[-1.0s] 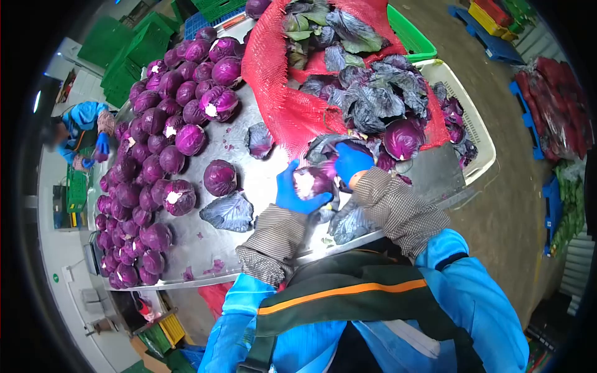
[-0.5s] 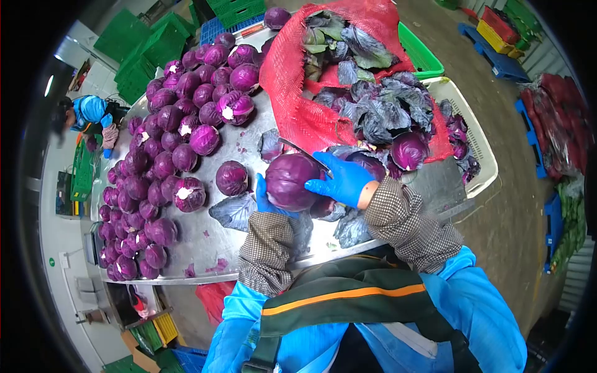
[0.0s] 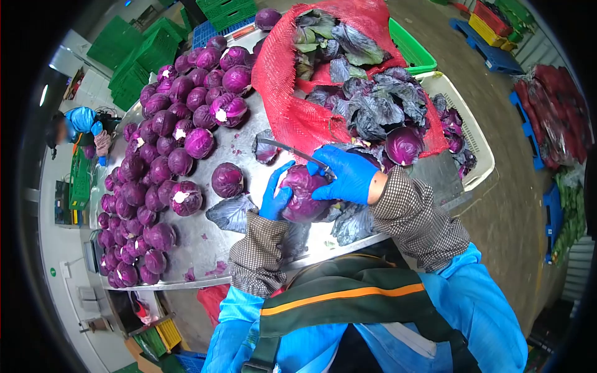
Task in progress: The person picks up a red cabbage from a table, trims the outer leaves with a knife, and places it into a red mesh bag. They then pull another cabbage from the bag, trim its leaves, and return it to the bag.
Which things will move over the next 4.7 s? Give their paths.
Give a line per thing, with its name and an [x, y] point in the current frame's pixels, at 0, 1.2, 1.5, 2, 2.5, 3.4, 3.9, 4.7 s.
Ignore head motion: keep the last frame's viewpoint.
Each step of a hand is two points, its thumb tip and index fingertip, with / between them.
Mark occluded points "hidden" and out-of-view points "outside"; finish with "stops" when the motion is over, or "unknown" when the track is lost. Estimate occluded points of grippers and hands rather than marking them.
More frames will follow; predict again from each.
red cabbage: [303, 194] [277, 171] [283, 176] [281, 185] [273, 191] [290, 194] [300, 184] [299, 194]
knife with dark blade: [294, 152] [343, 143] [303, 136] [292, 146] [294, 161] [309, 171] hidden hidden
purple cabbage leaf: hidden [325, 157] [305, 150] hidden hidden hidden hidden hidden
left hand: [286, 188]/[295, 165] [243, 170]/[274, 158] [245, 173]/[281, 157] [245, 181]/[278, 162] [240, 185]/[279, 169] [305, 216]/[265, 183] [317, 195]/[277, 177] [312, 223]/[277, 175]
right hand: [317, 193]/[313, 168] [341, 176]/[345, 156] [312, 165]/[317, 151] [304, 177]/[309, 164] [299, 185]/[309, 171] [313, 188]/[317, 182] [325, 191]/[327, 190] [313, 179]/[316, 166]

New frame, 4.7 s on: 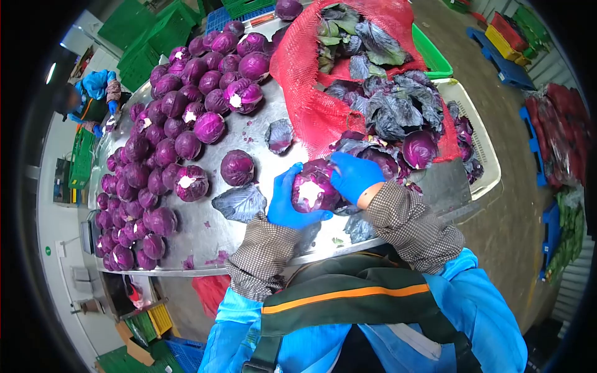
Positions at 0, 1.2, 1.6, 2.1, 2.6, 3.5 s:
red cabbage: [315, 188] [294, 188] [297, 188] [300, 185] [307, 187] [306, 192]
knife with dark blade: hidden [333, 124] [306, 153] [312, 152] [313, 157] [314, 163]
left hand: [327, 219]/[295, 167] [275, 173]/[309, 163] [269, 175]/[307, 162] [273, 172]/[312, 162] [269, 177]/[309, 165] [269, 178]/[315, 166]
right hand: [331, 175]/[335, 162] [336, 163]/[341, 135] [321, 194]/[315, 170] [323, 189]/[319, 167] [331, 170]/[334, 160] [327, 203]/[326, 186]

